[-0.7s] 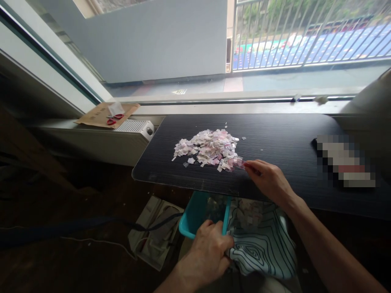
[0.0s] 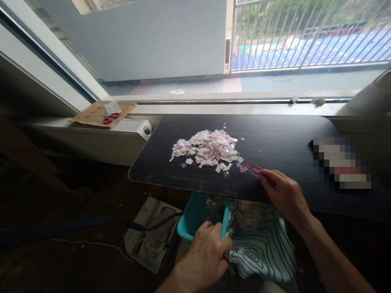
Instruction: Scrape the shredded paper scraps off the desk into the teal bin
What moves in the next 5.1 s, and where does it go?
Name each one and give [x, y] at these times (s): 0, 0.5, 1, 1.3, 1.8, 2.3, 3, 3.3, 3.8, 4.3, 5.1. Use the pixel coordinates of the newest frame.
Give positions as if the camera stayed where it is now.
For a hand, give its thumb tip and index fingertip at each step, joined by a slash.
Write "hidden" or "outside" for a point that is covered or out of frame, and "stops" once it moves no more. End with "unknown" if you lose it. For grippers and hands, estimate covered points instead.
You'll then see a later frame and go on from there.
pink transparent protractor: [252, 168] [248, 173] [236, 170] [241, 175] [250, 171] [252, 171] [256, 173] [257, 174] [239, 181] [234, 189] [237, 188]
left hand: [224, 258]/[225, 257] [227, 257]/[226, 256] [227, 260]/[226, 255] [229, 258]/[226, 255] [228, 257]/[226, 255] [228, 258]/[227, 255] [230, 256]/[227, 254] [228, 255]/[226, 254] [230, 258]/[228, 254] [234, 258]/[230, 253] [235, 255]/[230, 250]
right hand: [261, 177]/[257, 173] [261, 183]/[255, 179] [245, 176]/[240, 174] [251, 182]/[246, 180] [257, 179]/[253, 176] [260, 179]/[257, 176] [264, 180]/[262, 177] [266, 180]/[263, 178] [247, 186]/[244, 185] [246, 195]/[242, 195] [250, 192]/[246, 191]

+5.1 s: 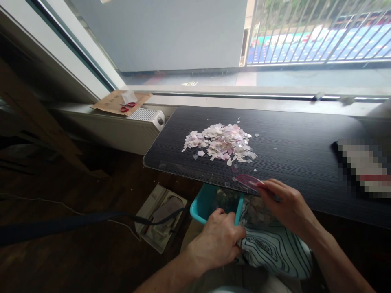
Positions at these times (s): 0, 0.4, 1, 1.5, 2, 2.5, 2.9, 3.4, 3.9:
pink transparent protractor: [249, 182] [239, 184] [248, 168] [241, 181] [268, 172] [254, 165] [256, 166] [251, 169] [252, 168]
teal plastic bin: [216, 206] [215, 205] [215, 206] [215, 204] [209, 203] [197, 204] stops
mint bag with black line pattern: [275, 241] [274, 240] [275, 242] [273, 238] [263, 230] [250, 224] stops
left hand: [241, 246]/[236, 241] [239, 245]/[235, 241] [241, 248]/[236, 242] [239, 242]/[235, 235] [230, 235]/[229, 233] [218, 233]/[220, 233] [217, 232]/[220, 233] [217, 231]/[220, 232] [219, 230]/[221, 231]
right hand: [262, 188]/[258, 186] [252, 184]/[248, 185] [258, 177]/[253, 175] [252, 186]/[248, 190] [280, 181]/[276, 179] [264, 170]/[260, 171] [265, 172]/[262, 171] [262, 176]/[258, 177] [265, 176]/[260, 176]

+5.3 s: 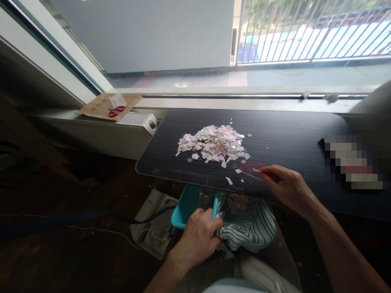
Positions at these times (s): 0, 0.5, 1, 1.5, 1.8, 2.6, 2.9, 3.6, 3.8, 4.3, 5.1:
pink transparent protractor: [252, 169] [255, 167] [251, 172] [246, 165] [235, 162] [233, 165] [236, 167] [233, 169] [238, 179] [247, 176] [249, 184]
right hand: [261, 176]/[258, 176] [262, 175]/[259, 174] [263, 178]/[259, 177] [258, 170]/[254, 170] [245, 167]/[241, 167] [245, 168]/[241, 172] [249, 169]/[246, 172] [245, 171]/[236, 170] [250, 180]/[243, 181] [258, 181]/[252, 180] [262, 190]/[256, 190]

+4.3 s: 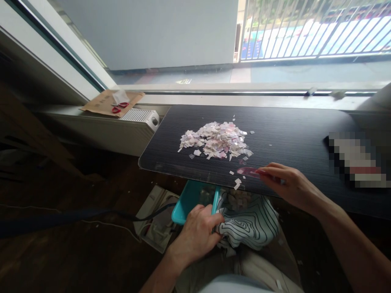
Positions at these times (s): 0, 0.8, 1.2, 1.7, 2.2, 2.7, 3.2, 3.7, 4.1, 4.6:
pink transparent protractor: [249, 173] [251, 180] [256, 182] [256, 159] [247, 173] [246, 174] [238, 182] [245, 162] [257, 161] [258, 159]
teal plastic bin: [195, 203] [194, 203] [196, 203] [219, 205] [219, 205] [219, 205] [215, 203] [193, 203] stops
mint bag with black line pattern: [248, 221] [246, 219] [248, 220] [277, 237] [278, 239] [278, 238] [272, 236] [243, 223] stops
left hand: [217, 229]/[220, 229] [216, 229]/[219, 229] [219, 229]/[221, 229] [240, 241]/[237, 239] [240, 241]/[237, 237] [241, 240]/[238, 236] [238, 239]/[234, 235] [211, 230]/[214, 230] stops
right hand: [260, 178]/[254, 176] [264, 187]/[258, 186] [269, 191]/[262, 190] [267, 167]/[261, 164] [259, 176]/[253, 174] [257, 182]/[249, 179] [252, 185]/[246, 185] [254, 167]/[249, 167] [266, 167]/[260, 165] [265, 166]/[260, 165]

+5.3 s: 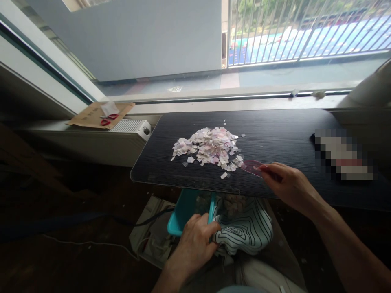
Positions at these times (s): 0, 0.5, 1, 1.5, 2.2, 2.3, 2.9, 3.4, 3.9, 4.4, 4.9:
pink transparent protractor: [253, 168] [237, 172] [239, 180] [245, 193] [248, 171] [251, 170] [255, 178] [245, 172] [246, 174] [243, 170] [251, 173]
right hand: [260, 173]/[255, 172] [247, 176]/[243, 179] [253, 186]/[248, 189] [258, 196]/[255, 200] [259, 176]/[255, 176] [259, 175]/[254, 174] [264, 184]/[260, 183] [254, 178]/[250, 177] [259, 180]/[253, 179] [254, 175]/[249, 176] [261, 179]/[255, 178]

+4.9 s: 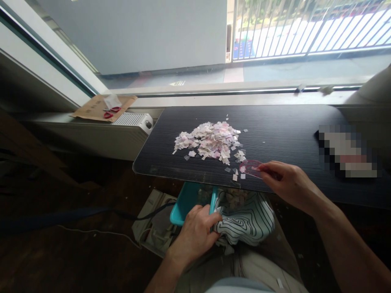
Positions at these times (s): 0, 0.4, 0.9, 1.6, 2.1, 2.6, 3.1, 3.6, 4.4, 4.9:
pink transparent protractor: [252, 168] [249, 170] [255, 170] [256, 183] [256, 176] [261, 182] [246, 172] [244, 168] [248, 166] [244, 164]
right hand: [262, 174]/[256, 173] [261, 175]/[256, 174] [261, 174]/[258, 174] [266, 187]/[263, 188] [267, 181]/[263, 180] [274, 189]/[270, 189] [256, 173]/[253, 173] [254, 171]/[251, 172] [257, 169]/[254, 168] [255, 168]/[252, 167]

